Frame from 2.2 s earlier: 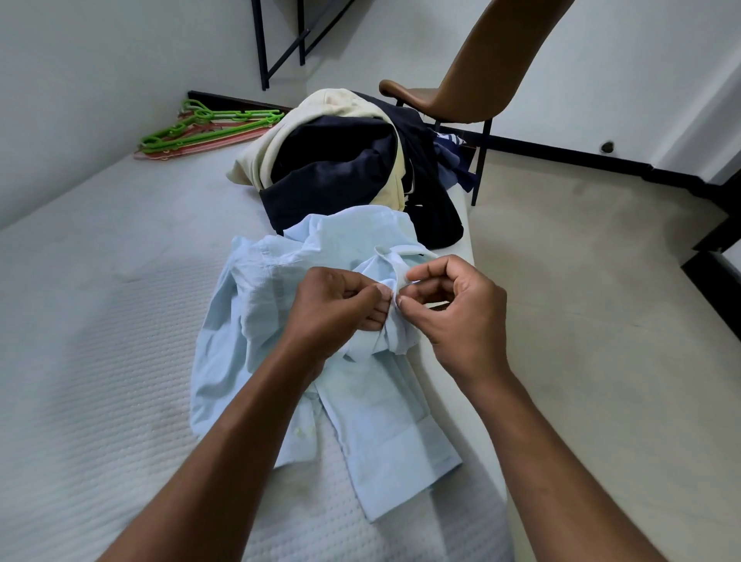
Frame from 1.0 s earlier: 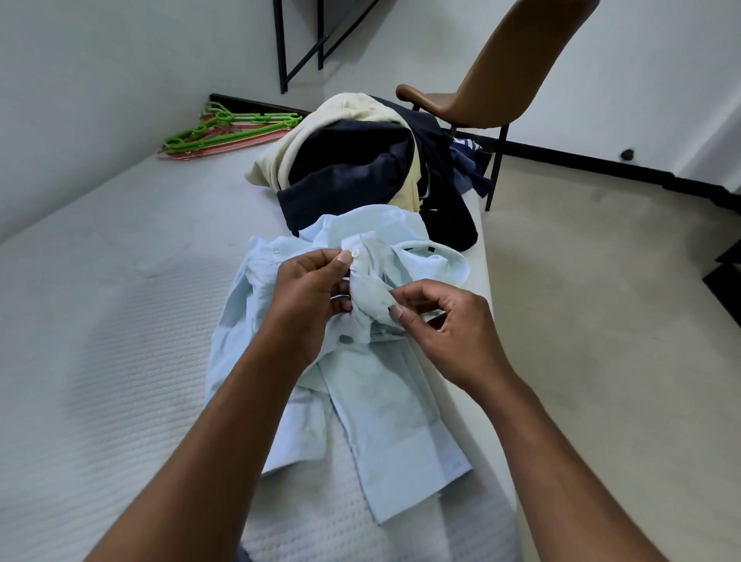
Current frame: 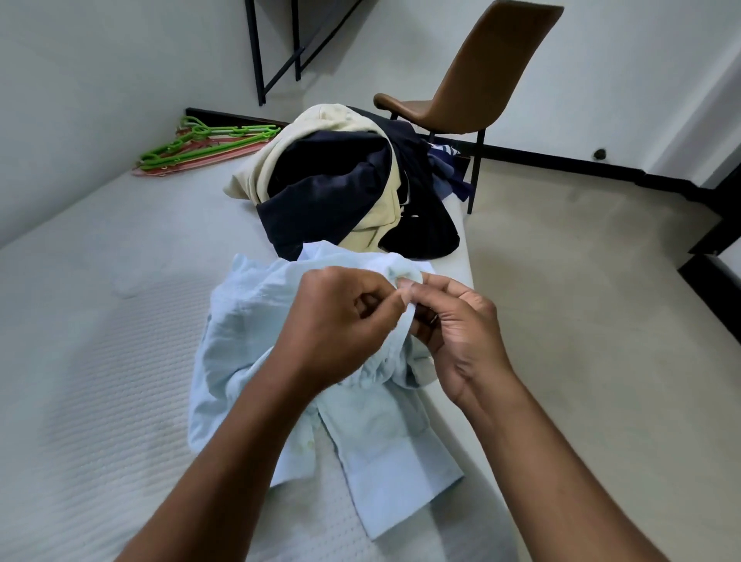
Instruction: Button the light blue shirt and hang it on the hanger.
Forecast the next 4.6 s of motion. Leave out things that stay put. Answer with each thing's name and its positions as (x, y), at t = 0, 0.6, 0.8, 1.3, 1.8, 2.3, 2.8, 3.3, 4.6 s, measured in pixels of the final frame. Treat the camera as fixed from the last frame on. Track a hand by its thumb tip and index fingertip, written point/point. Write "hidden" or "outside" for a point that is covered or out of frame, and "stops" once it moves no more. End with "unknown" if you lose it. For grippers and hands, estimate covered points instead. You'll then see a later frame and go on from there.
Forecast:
left hand: (399, 289)/(396, 312) (383, 290)/(380, 278) (380, 292)/(372, 293) (385, 284)/(385, 290) (405, 291)/(391, 296) (367, 285)/(364, 298) (396, 300)/(387, 307) (388, 292)/(379, 303) (380, 299)/(373, 304)
right hand: (399, 291)/(404, 284) (391, 304)/(394, 292) (388, 302)/(394, 285) (399, 291)/(413, 274) (402, 291)/(418, 273) (403, 293)/(414, 278) (402, 290)/(422, 269) (396, 292)/(418, 270) (398, 295)/(408, 282)

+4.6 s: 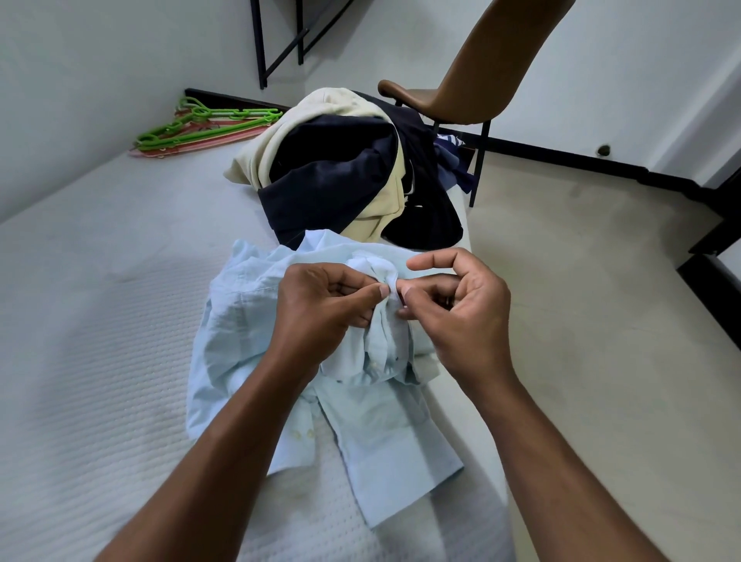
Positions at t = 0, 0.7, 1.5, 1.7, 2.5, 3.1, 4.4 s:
light blue shirt: (330, 362) (329, 365) (330, 361) (333, 360) (321, 367) (352, 339) (347, 361)
left hand: (386, 289)/(379, 294) (387, 295)/(385, 295) (378, 290)/(381, 303) (375, 279)/(379, 291) (329, 250)/(337, 266) (303, 273)/(314, 270) (413, 284)/(405, 288)
right hand: (404, 285)/(415, 272) (402, 300)/(419, 284) (397, 294)/(419, 275) (394, 290)/(401, 291) (352, 329)/(372, 337) (460, 253)/(429, 262) (414, 280)/(412, 279)

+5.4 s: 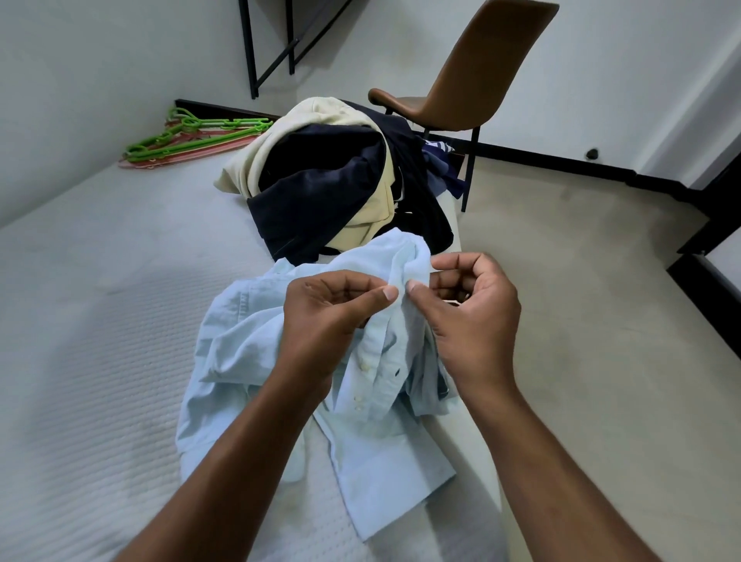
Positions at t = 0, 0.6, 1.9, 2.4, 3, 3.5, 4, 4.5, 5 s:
left hand: (392, 294)/(386, 292) (388, 294)/(380, 296) (383, 301)/(381, 299) (380, 300)/(388, 307) (368, 304)/(371, 308) (357, 308)/(367, 312) (366, 301)/(376, 308) (361, 300)/(374, 309) (369, 307)/(385, 320)
right hand: (412, 283)/(436, 267) (396, 302)/(421, 262) (397, 301)/(419, 273) (384, 300)/(399, 276) (375, 302)/(388, 291) (363, 310)/(394, 288) (383, 313)/(401, 293) (382, 308)/(389, 308) (372, 313)/(392, 312)

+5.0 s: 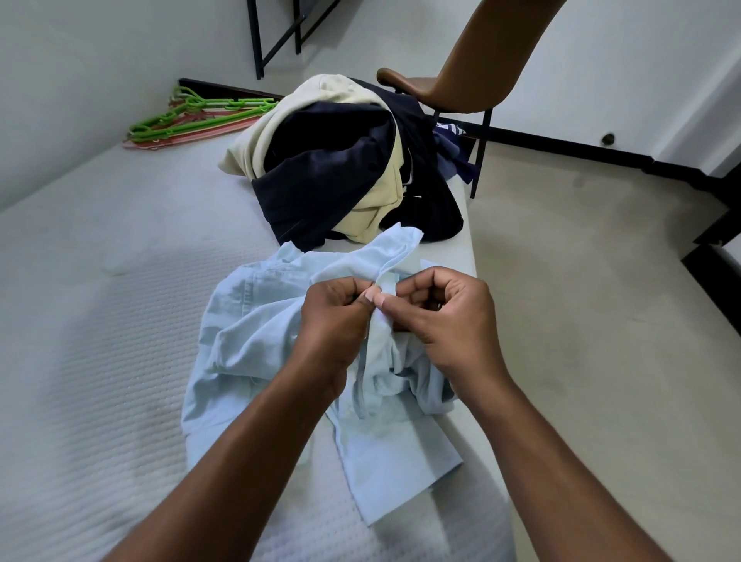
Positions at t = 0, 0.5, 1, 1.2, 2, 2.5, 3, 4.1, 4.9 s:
left hand: (375, 291)/(392, 305) (390, 293)/(396, 305) (342, 262)/(348, 280) (339, 261)/(348, 276) (345, 233)/(345, 261) (408, 282)/(395, 285) (387, 282)/(372, 289) (386, 289)/(374, 294) (397, 285)/(397, 289)
right hand: (378, 297)/(399, 297) (409, 307)/(408, 300) (381, 303)/(393, 321) (361, 328)/(375, 324) (393, 286)/(405, 304) (408, 272)/(402, 286) (417, 283)/(445, 265) (405, 292)/(420, 268) (399, 284)/(416, 267)

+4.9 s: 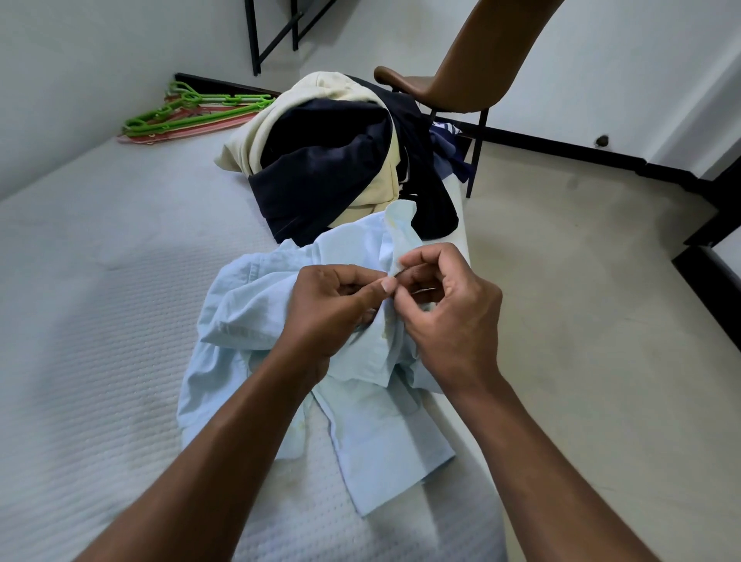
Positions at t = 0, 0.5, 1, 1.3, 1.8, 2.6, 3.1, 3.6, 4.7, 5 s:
light blue shirt: (330, 348) (326, 350) (329, 346) (328, 348) (334, 343) (327, 384) (278, 438) (264, 397) (223, 239) (216, 228)
left hand: (393, 281)/(393, 285) (367, 278)/(374, 292) (374, 281)/(384, 297) (373, 279)/(380, 297) (405, 396)/(411, 391) (318, 334)/(308, 343) (189, 258)/(166, 220) (85, 186)/(67, 190) (189, 186)/(176, 205) (190, 187)/(178, 208)
right hand: (394, 279)/(411, 263) (381, 292)/(407, 267) (380, 287)/(398, 277) (386, 293)/(390, 281) (427, 263)/(436, 258) (382, 341)/(413, 313) (239, 276)/(265, 282) (270, 186)/(275, 192) (181, 105)/(171, 103) (186, 106)/(183, 114)

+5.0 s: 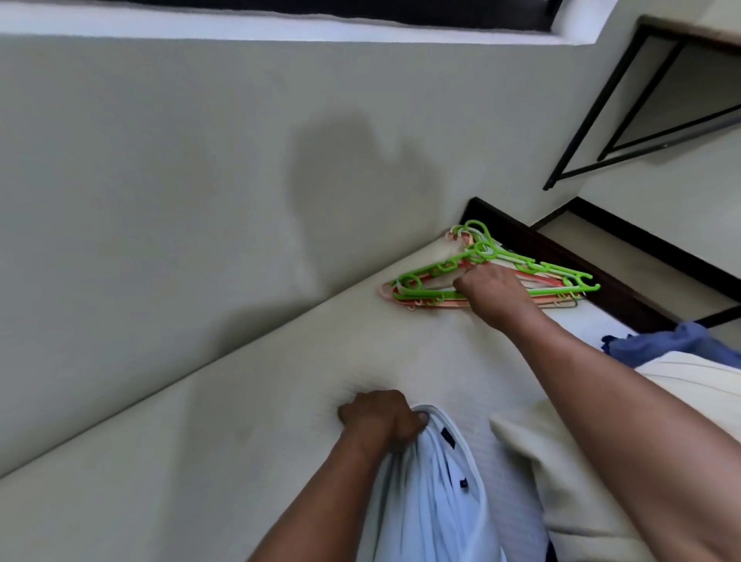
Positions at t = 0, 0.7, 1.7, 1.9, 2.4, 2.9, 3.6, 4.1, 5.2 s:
light blue shirt: (431, 498) outside hidden hidden hidden hidden hidden hidden hidden
green plastic hanger: (491, 271) (689, 330) outside outside hidden hidden hidden hidden hidden
left hand: (428, 412)/(396, 410) (417, 452)/(387, 474) unknown
right hand: (479, 287)/(468, 290) (737, 419)/outside unknown

